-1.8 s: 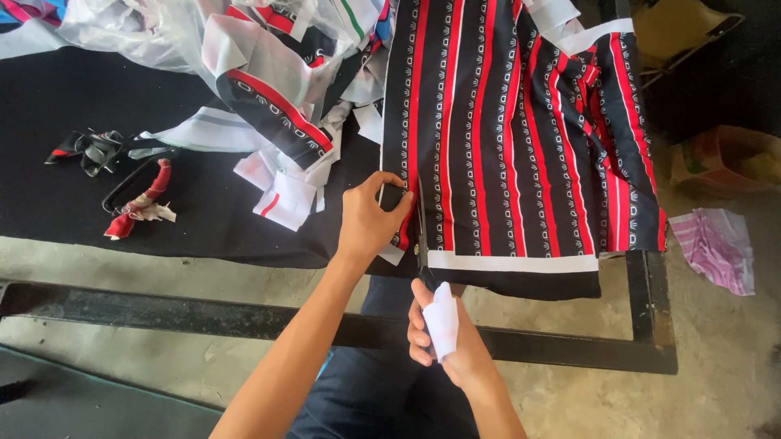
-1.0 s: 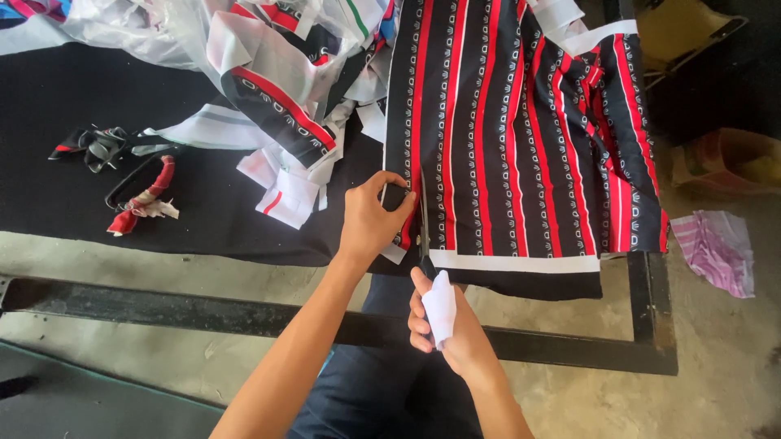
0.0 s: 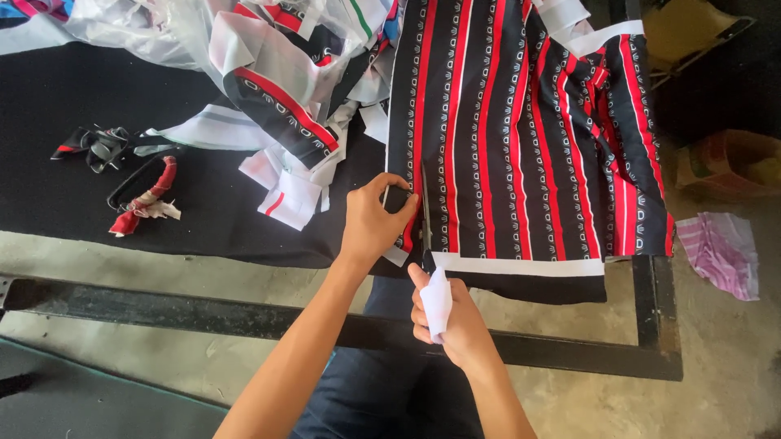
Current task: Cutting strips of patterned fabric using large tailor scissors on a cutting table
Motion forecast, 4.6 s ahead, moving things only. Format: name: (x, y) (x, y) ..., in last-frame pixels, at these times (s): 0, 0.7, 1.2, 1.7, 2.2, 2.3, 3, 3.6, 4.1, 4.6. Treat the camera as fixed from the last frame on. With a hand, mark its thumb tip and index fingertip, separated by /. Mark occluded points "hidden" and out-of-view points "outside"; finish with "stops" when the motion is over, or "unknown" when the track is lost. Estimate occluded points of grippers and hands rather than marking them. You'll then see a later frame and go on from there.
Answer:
large black-handled tailor scissors: (428, 250) (429, 247) (428, 244) (428, 243) (426, 242) (426, 240) (422, 239) stops
left hand: (414, 193)/(407, 189) (412, 192)/(397, 177) (410, 163)/(383, 157) (417, 157)/(395, 168) (415, 163)/(394, 182) (415, 165)/(395, 167) stops
right hand: (411, 275)/(429, 315) (419, 271)/(427, 298) (422, 262)/(429, 297) (419, 263)/(422, 298) (419, 259)/(413, 290) (431, 258)/(415, 283) (446, 274)/(418, 276) (448, 266)/(419, 264) (447, 266)/(420, 262) (438, 262)/(414, 265)

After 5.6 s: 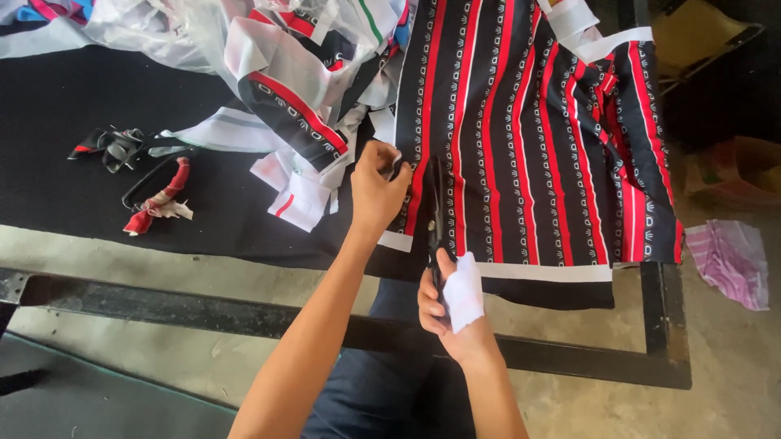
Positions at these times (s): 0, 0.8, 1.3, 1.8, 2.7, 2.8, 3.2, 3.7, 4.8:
large black-handled tailor scissors: (437, 238) (433, 245) (440, 260) (439, 247) (430, 244) stops
left hand: (403, 165)/(393, 159) (413, 165)/(410, 148) (412, 172)/(407, 157) (411, 191)/(406, 174) (409, 192)/(405, 174) (409, 192)/(405, 174) (409, 192)/(405, 175) (408, 193)/(405, 174) (408, 166)/(384, 168)
right hand: (444, 253)/(436, 298) (430, 266)/(425, 307) (442, 285)/(436, 333) (439, 269)/(432, 303) (428, 263)/(424, 307) (429, 263)/(424, 308) (424, 261)/(424, 305) (424, 266)/(420, 293) (423, 260)/(428, 300)

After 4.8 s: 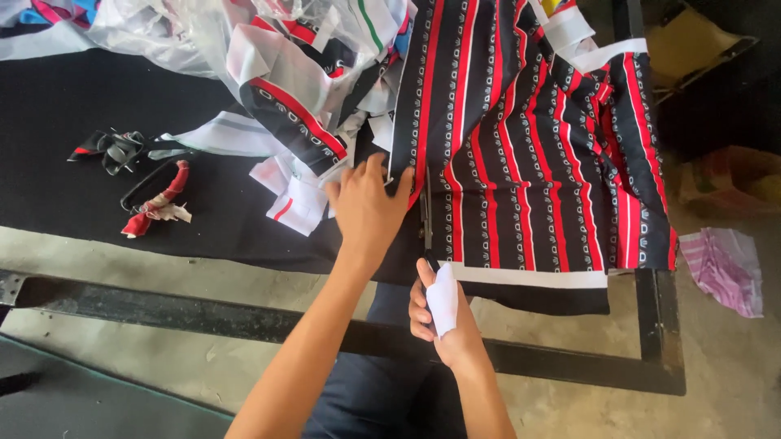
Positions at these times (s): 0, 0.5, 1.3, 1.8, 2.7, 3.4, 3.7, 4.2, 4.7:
left hand: (409, 170)/(385, 172) (412, 163)/(405, 167) (419, 181)/(401, 163) (421, 184)/(396, 159) (420, 187)/(396, 161) (419, 188)/(396, 159) (418, 193)/(397, 160) (421, 172)/(395, 151) (419, 178)/(393, 154)

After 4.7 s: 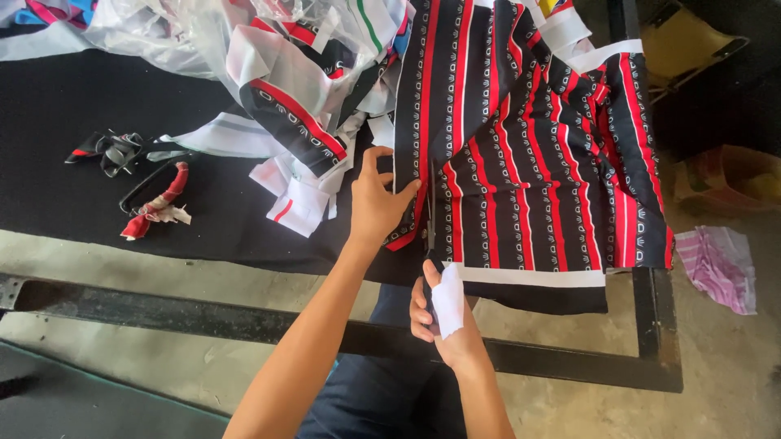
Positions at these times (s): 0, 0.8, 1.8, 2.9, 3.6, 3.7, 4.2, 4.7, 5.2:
large black-handled tailor scissors: (431, 248) (431, 245) (431, 244) (436, 240) (448, 235) (455, 235) (558, 197) (640, 182) (504, 256)
black and red striped patterned fabric: (521, 154) (521, 153) (518, 153) (520, 151) (528, 152) (529, 149) (534, 143) (540, 149) (543, 148)
left hand: (417, 182)/(392, 158) (417, 186)/(394, 163) (416, 188)/(394, 165) (423, 165)/(399, 144) (425, 179)/(401, 154) (430, 181)/(405, 157) (422, 167)/(407, 141) (404, 220)/(401, 207) (439, 194)/(397, 189)
right hand: (429, 268)/(424, 308) (432, 263)/(421, 304) (429, 262)/(423, 295) (435, 260)/(435, 292) (461, 247)/(454, 289) (472, 243)/(467, 287) (594, 238)/(561, 265) (646, 207)/(612, 237) (557, 307)/(552, 320)

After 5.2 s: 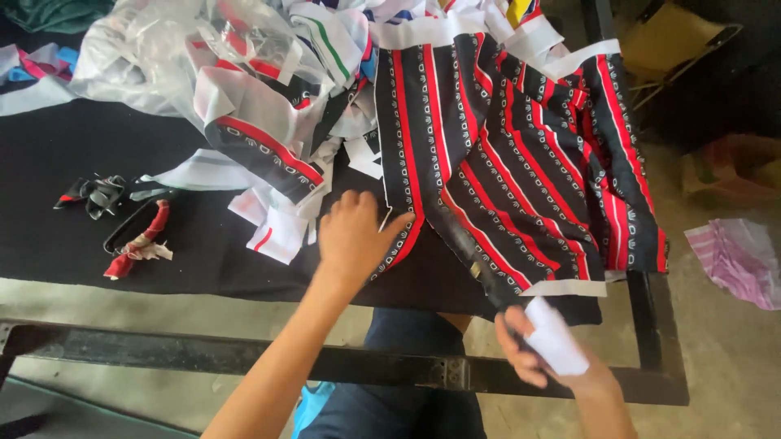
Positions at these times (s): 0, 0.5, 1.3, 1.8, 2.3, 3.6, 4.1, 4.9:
large black-handled tailor scissors: (481, 272) (468, 278) (444, 269) (441, 267) (440, 272) (439, 268) stops
black and red striped patterned fabric: (510, 161) (509, 159) (502, 161) (498, 163) (496, 164) (495, 166) stops
left hand: (410, 213)/(369, 211) (417, 201)/(401, 201) (421, 214)/(391, 235) (420, 215)/(392, 235) (420, 216)/(398, 236) (415, 217)/(399, 233) (415, 218)/(396, 234) (403, 196)/(393, 198)
right hand: (536, 323)/(535, 337) (492, 308)/(496, 357) (447, 293)/(448, 329) (448, 292)/(451, 333) (440, 300)/(450, 328) (442, 288)/(445, 331) (435, 289)/(449, 324) (435, 283)/(443, 326)

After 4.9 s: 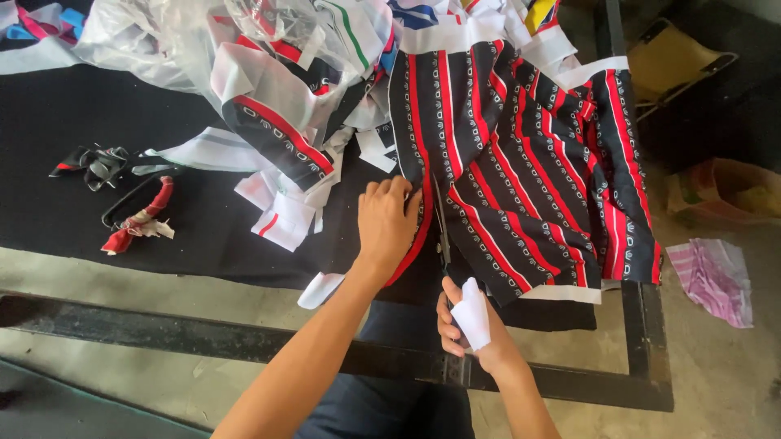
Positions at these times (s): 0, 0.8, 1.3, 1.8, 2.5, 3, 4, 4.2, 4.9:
right hand: (444, 279)/(449, 322) (441, 275)/(445, 319) (442, 278)/(444, 316) (435, 280)/(445, 318) (436, 276)/(447, 318) (437, 279)/(448, 314) (457, 279)/(443, 298) (451, 273)/(443, 301) (458, 276)/(437, 282)

